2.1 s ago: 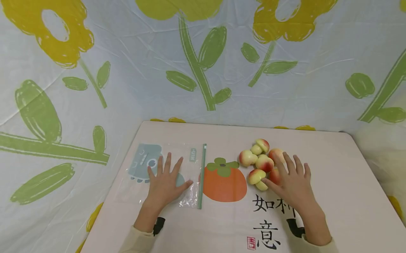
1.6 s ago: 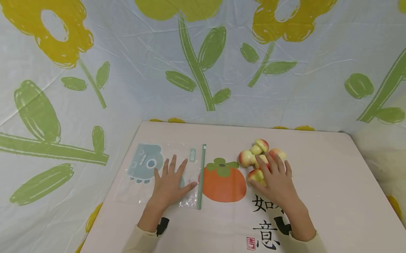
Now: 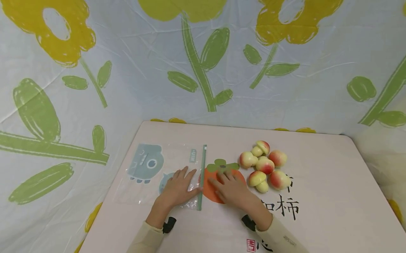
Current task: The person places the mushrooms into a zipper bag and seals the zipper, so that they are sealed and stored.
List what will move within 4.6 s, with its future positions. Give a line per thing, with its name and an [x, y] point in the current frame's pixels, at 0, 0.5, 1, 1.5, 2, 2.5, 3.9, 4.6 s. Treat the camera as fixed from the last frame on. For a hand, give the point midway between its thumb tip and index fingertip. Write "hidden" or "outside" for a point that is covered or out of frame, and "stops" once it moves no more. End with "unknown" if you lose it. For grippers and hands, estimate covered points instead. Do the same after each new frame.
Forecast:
left hand: [199, 181] [201, 182] [202, 182] [199, 181] [190, 175] [183, 171] [180, 172] [186, 172]
right hand: [214, 186] [209, 190] [210, 190] [210, 190] [207, 188] [206, 187] stops

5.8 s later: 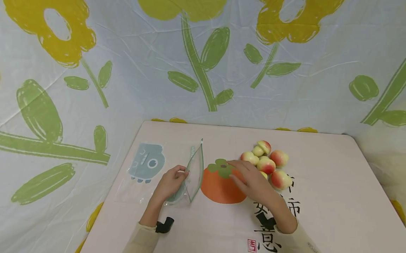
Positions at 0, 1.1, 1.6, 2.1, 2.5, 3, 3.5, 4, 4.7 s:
yellow toy mushroom with red cap: [280, 181] [280, 181] [280, 181] [281, 181] [281, 181] [284, 181] [285, 177] [271, 174] [245, 167]
right hand: [230, 172] [286, 167] [290, 175] [287, 179] [286, 181] [289, 181] [289, 179] [276, 173] [251, 166]

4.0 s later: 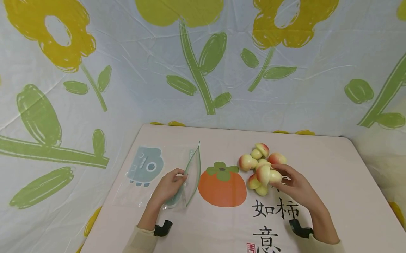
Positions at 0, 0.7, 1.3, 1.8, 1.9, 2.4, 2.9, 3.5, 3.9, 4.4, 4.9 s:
yellow toy mushroom with red cap: [268, 176] [243, 169] [218, 165] [202, 165] [201, 167] [200, 172] [197, 171] [194, 170] [191, 168] [188, 165] [184, 161]
right hand: [274, 175] [248, 169] [222, 164] [205, 166] [203, 166] [202, 171] [200, 171] [197, 170] [198, 168] [199, 169] [196, 169]

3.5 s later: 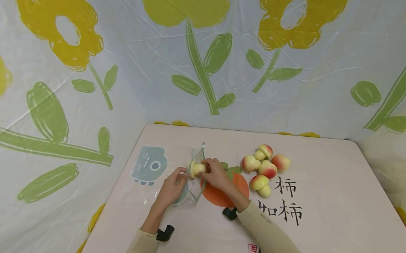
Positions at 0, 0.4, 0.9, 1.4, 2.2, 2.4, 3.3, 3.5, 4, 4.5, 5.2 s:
yellow toy mushroom with red cap: [197, 169] [194, 168] [191, 165] [187, 161] [189, 157] stops
right hand: [200, 169] [201, 168] [202, 169] [199, 169] [201, 170] [203, 169] [224, 165] [230, 164] [251, 160] [275, 156] [293, 146]

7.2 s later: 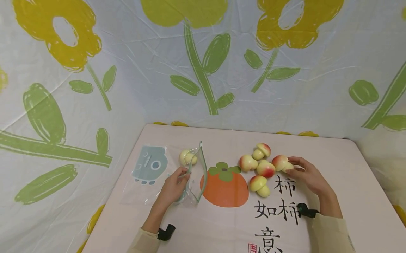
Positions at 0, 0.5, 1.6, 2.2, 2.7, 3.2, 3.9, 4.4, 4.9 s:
yellow toy mushroom with red cap: [282, 164] [285, 160] [272, 153] [250, 155] [234, 155] [218, 158] [202, 168] [198, 169] [197, 168]
right hand: [289, 165] [293, 162] [281, 154] [257, 156] [241, 156] [223, 157] [206, 166] [200, 168] [198, 169]

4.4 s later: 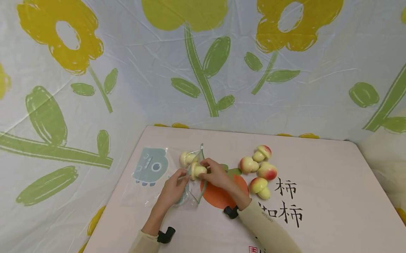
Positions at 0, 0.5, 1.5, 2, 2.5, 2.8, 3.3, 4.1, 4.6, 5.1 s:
yellow toy mushroom with red cap: [198, 171] [197, 170] [191, 168] [188, 168] [188, 168] [185, 167] [181, 167] stops
right hand: [200, 170] [198, 171] [202, 170] [201, 171] [201, 170] [199, 171] [196, 172] [205, 171] [221, 169] [241, 165]

